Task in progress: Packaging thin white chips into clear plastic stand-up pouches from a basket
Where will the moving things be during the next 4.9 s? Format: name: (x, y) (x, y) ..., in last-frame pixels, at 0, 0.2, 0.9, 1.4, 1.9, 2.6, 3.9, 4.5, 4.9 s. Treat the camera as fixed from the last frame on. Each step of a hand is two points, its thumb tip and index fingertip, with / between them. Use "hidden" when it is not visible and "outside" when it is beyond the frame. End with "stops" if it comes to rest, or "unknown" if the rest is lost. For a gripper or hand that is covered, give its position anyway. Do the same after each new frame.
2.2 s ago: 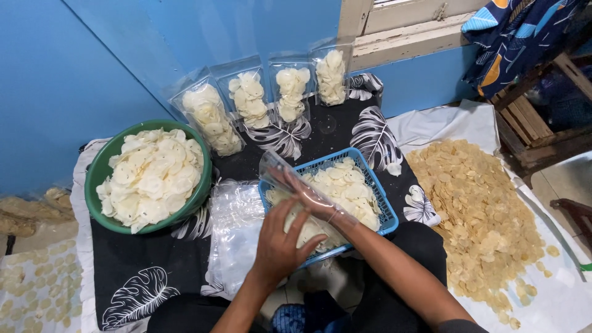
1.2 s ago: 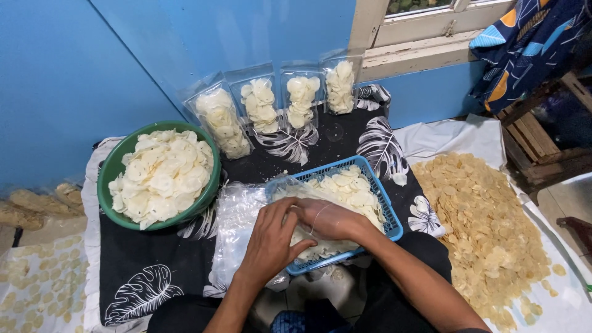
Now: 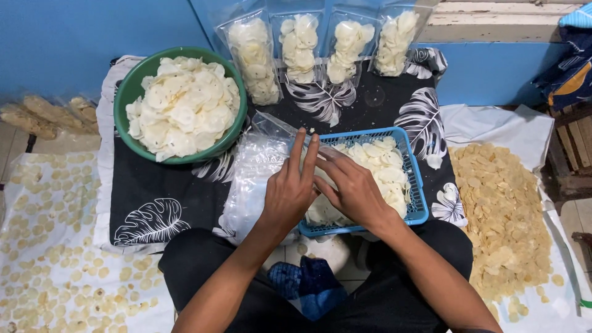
clear plastic stand-up pouch: (289, 148) (285, 143) (287, 142) (284, 146) (289, 145) (299, 153) stops
thin white chip: hidden hidden hidden hidden hidden (350, 154) (329, 151) (311, 151) hidden
left hand: (315, 172)/(319, 135) (304, 164)/(299, 130) (291, 163)/(262, 119) (289, 167)/(269, 127) (292, 166)/(267, 123) (297, 172)/(283, 131) stops
right hand: (315, 176)/(313, 162) (322, 168)/(314, 163) (329, 151)/(314, 136) (383, 206)/(381, 161) (360, 161)/(347, 146) (350, 156)/(344, 148) (337, 159)/(333, 154) (322, 153)/(329, 149) (333, 137)/(333, 135)

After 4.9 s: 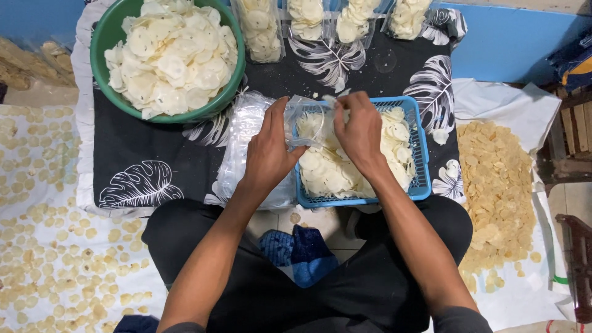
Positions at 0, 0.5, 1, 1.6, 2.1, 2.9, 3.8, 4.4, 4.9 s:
clear plastic stand-up pouch: (306, 122) (305, 123) (307, 124) (305, 123) (305, 124) (271, 101) (292, 114) (303, 122) (309, 121)
thin white chip: hidden hidden hidden (352, 107) (320, 122) hidden hidden hidden hidden
thin white chip: hidden hidden hidden hidden hidden hidden hidden (340, 124) (331, 113)
left hand: (301, 145)/(285, 100) (301, 146)/(285, 101) (301, 145)/(284, 101) (300, 146)/(283, 100) (301, 146)/(285, 102) (282, 122)/(245, 87) (299, 141)/(272, 99) (307, 145)/(285, 100) (311, 149)/(292, 104)
right hand: (340, 106)/(339, 104) (335, 114)/(331, 112) (350, 127)/(346, 113) (357, 115)/(360, 102) (331, 121)/(328, 122) (362, 150)/(361, 138) (345, 157)/(345, 148) (345, 130)/(349, 121) (333, 114)/(334, 99)

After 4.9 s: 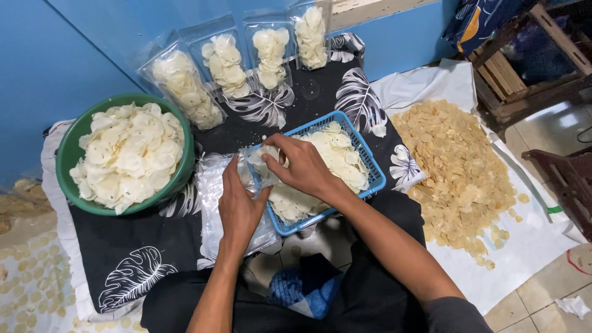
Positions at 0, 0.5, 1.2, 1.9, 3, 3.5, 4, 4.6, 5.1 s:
clear plastic stand-up pouch: (257, 166) (240, 165) (204, 167) (216, 169) (214, 168) (247, 171) (251, 172) (255, 175) (231, 169)
thin white chip: hidden hidden hidden hidden hidden (298, 149) (287, 137) (250, 170) hidden
left hand: (269, 189)/(237, 159) (257, 184)/(219, 160) (231, 181)/(185, 172) (237, 180)/(192, 167) (237, 182)/(195, 167) (256, 191)/(224, 163) (259, 192)/(229, 162) (261, 192)/(231, 163) (246, 186)/(207, 164)
right hand: (268, 156)/(264, 143) (256, 150)/(245, 137) (314, 149)/(313, 136) (338, 141)/(337, 134) (314, 157)/(313, 154) (308, 156)/(302, 150) (291, 133)/(287, 129) (258, 159)/(253, 162) (292, 132)/(289, 127)

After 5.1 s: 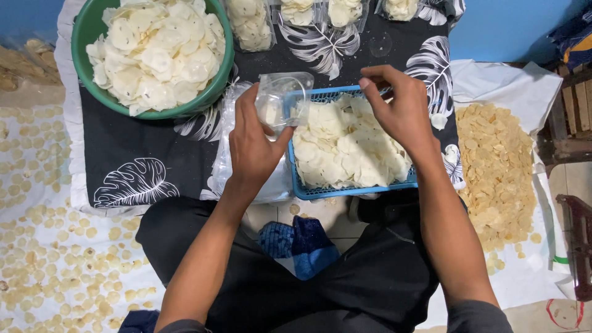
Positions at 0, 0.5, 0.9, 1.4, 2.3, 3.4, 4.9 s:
clear plastic stand-up pouch: (282, 102) (281, 102) (286, 104) (290, 108) (296, 110) (285, 113) (313, 118)
thin white chip: hidden hidden hidden (329, 112) (349, 73) hidden hidden
left hand: (291, 127)/(258, 86) (294, 128)/(259, 89) (295, 129)/(264, 89) (296, 132)/(268, 91) (300, 139)/(273, 92) (299, 143)/(277, 98) (324, 147)/(300, 102)
right hand: (367, 83)/(365, 75) (351, 119)/(348, 110) (339, 116)/(333, 105) (338, 111)/(338, 109) (354, 79)/(360, 72) (318, 104)/(312, 89) (360, 132)/(357, 134)

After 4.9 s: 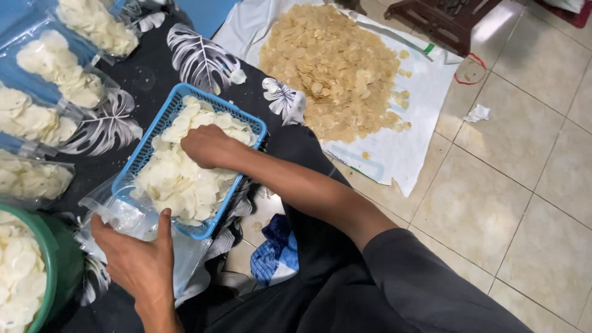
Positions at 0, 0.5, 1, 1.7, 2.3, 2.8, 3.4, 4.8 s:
clear plastic stand-up pouch: (125, 211) (113, 213) (91, 227) (79, 248) (90, 251) (94, 244) (71, 249) (79, 249)
thin white chip: hidden hidden (169, 148) (0, 246) (46, 280) hidden hidden hidden
thin white chip: hidden hidden hidden hidden hidden hidden (158, 159) (147, 179)
left hand: (168, 213)/(94, 217) (158, 215)/(87, 220) (129, 220)/(50, 242) (122, 244)/(31, 265) (129, 244)/(38, 264) (127, 241)/(44, 261) (114, 249)/(36, 269) (115, 248)/(35, 271)
right hand: (202, 151)/(203, 154) (184, 157)/(187, 155) (174, 153)/(170, 146) (16, 245)/outside (67, 262)/(54, 263) (72, 208)/(62, 209) (181, 162)/(174, 165) (149, 174)/(149, 167)

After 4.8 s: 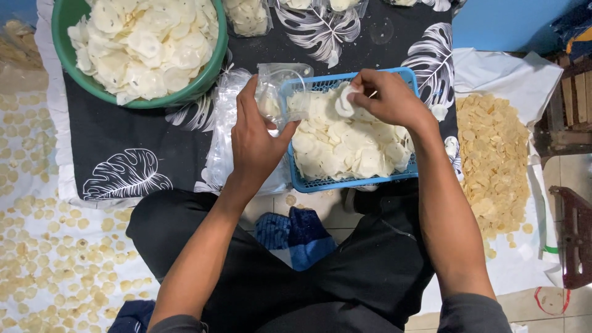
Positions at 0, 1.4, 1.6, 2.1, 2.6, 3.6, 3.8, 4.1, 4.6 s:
clear plastic stand-up pouch: (282, 93) (261, 85) (275, 90) (277, 89) (276, 90) (280, 93) (283, 94) (284, 96) (287, 96)
left hand: (291, 117)/(255, 76) (286, 110)/(237, 78) (291, 115)/(247, 78) (292, 116)/(250, 77) (291, 117)/(248, 78) (294, 120)/(254, 80) (294, 120)/(256, 79) (296, 120)/(259, 80) (297, 120)/(262, 81)
right hand: (354, 99)/(356, 95) (340, 128)/(342, 119) (333, 143)/(332, 126) (332, 174)/(316, 108) (341, 119)/(338, 100) (343, 113)/(343, 97) (349, 106)/(345, 97) (336, 111)/(343, 101) (356, 94)/(355, 93)

